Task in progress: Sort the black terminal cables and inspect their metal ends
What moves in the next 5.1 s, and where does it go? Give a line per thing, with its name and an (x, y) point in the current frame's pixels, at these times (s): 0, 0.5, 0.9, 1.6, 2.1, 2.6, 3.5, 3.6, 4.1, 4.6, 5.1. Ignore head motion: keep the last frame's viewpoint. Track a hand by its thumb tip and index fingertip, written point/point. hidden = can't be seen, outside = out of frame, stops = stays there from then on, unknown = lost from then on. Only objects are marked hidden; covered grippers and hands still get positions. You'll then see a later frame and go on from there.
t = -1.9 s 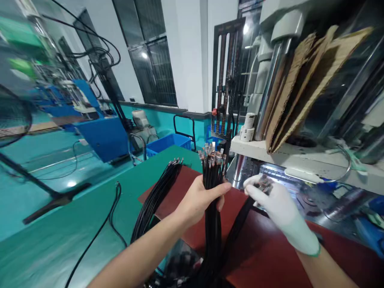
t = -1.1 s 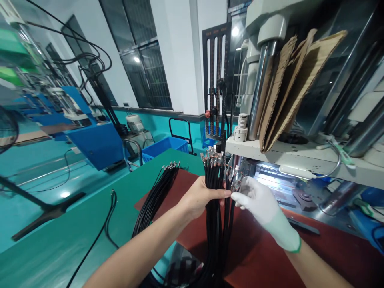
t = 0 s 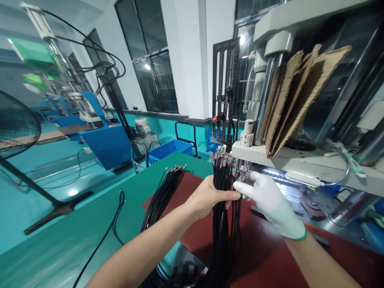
bundle of black cables with metal terminals: (221, 222) (222, 223) (225, 219) (234, 231) (238, 223) (236, 219) (234, 216) (234, 216) (236, 223) (236, 226) (236, 227)
left hand: (246, 198)/(235, 197) (246, 197)/(233, 199) (252, 200)/(241, 204) (246, 223)/(243, 222) (232, 198)/(233, 211) (242, 187)/(233, 172) (235, 182)/(232, 173) (237, 182)/(230, 177) (236, 181)/(234, 181) (238, 183)/(235, 187) (240, 187)/(236, 188)
right hand: (231, 183)/(233, 183) (241, 174)/(245, 181) (250, 178)/(248, 165) (229, 192)/(230, 190) (230, 193)/(230, 190) (226, 190)/(226, 180) (229, 191)/(225, 189) (228, 193)/(225, 184) (227, 194)/(225, 188) (226, 197)/(224, 187) (225, 197)/(222, 188)

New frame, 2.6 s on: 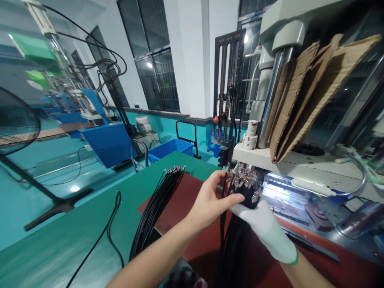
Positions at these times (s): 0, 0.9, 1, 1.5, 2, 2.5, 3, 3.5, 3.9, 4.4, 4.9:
bundle of black cables with metal terminals: (237, 234) (235, 230) (236, 230) (238, 239) (237, 242) (237, 243) (237, 240) (236, 238) (237, 239) (237, 240) (237, 244)
left hand: (245, 197)/(234, 178) (237, 191)/(233, 179) (239, 191)/(231, 184) (238, 190)/(235, 189) (240, 193)/(236, 196) (243, 197)/(238, 198) (238, 195)/(233, 194) (228, 194)/(229, 192) (229, 200)/(230, 194) (232, 202)/(230, 197) (234, 194)/(232, 188)
right hand: (226, 199)/(226, 186) (229, 200)/(225, 196) (229, 202)/(225, 191) (227, 203)/(226, 195) (227, 206)/(224, 194) (225, 206)/(223, 195) (226, 204)/(224, 190) (232, 198)/(227, 184) stops

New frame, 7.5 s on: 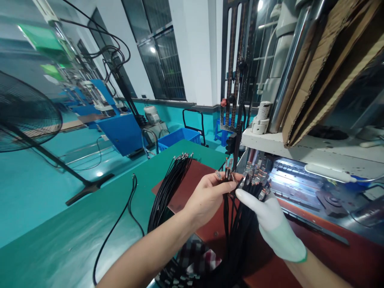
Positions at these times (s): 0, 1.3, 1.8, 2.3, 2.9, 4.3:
left hand: (240, 184)/(242, 177) (236, 165)/(233, 173) (240, 170)/(241, 172) (254, 179)/(245, 180) (249, 176)/(241, 178) (236, 167)/(235, 175)
right hand: (236, 189)/(236, 170) (237, 189)/(233, 178) (240, 187)/(235, 184) (236, 191)/(233, 180) (241, 185)/(236, 173) (237, 185)/(235, 184)

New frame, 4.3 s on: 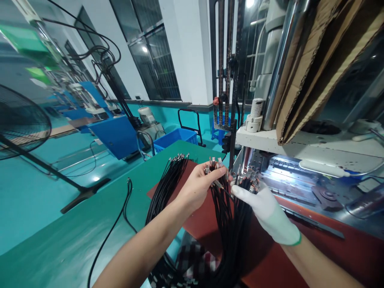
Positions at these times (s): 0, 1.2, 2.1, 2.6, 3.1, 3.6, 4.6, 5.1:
bundle of black cables with metal terminals: (236, 228) (233, 230) (231, 235) (230, 236) (230, 236) (230, 236) (226, 236) (225, 235)
left hand: (229, 167)/(228, 175) (241, 181)/(236, 179) (232, 171)/(227, 176) (230, 173)/(227, 177) (235, 173)/(229, 175) (235, 169)/(230, 171) (230, 170)/(228, 172) (238, 177)/(232, 179)
right hand: (231, 185)/(230, 185) (229, 191)/(226, 179) (227, 194)/(226, 181) (231, 186)/(228, 185) (229, 183)/(230, 188) (225, 185)/(222, 177) (229, 194)/(229, 188) (227, 184)/(228, 178)

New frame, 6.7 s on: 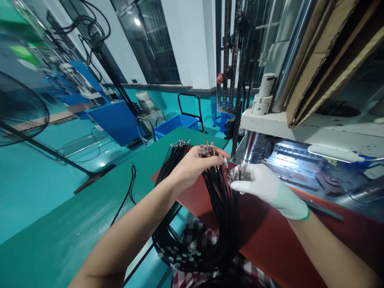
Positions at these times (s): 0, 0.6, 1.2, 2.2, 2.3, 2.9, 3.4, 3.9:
left hand: (227, 159)/(228, 158) (228, 159)/(231, 159) (247, 171)/(234, 165) (234, 167)/(229, 165) (230, 166)/(226, 165) (238, 162)/(238, 150) (234, 165)/(232, 160) (229, 164)/(227, 160)
right hand: (229, 185)/(229, 181) (226, 188)/(230, 189) (226, 179)/(230, 174) (227, 184)/(229, 174) (230, 181)/(231, 172) (237, 166)/(240, 162) (237, 164)/(235, 162) (242, 161)/(231, 163)

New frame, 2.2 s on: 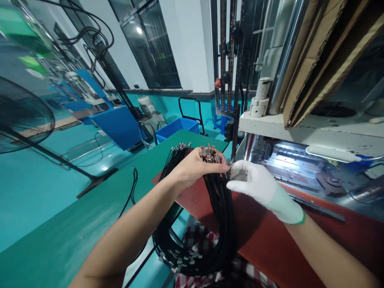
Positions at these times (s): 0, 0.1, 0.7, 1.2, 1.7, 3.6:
bundle of black cables with metal terminals: (226, 218) (225, 218) (226, 214) (224, 217) (224, 217) (208, 175)
left hand: (232, 169)/(227, 166) (229, 168)/(225, 166) (236, 164)/(236, 152) (232, 166)/(230, 161) (227, 165)/(225, 162) (208, 260)/(196, 216)
right hand: (226, 185)/(228, 175) (229, 183)/(230, 173) (235, 168)/(238, 163) (235, 166)/(234, 164) (240, 162)/(230, 165) (179, 94)/(170, 114)

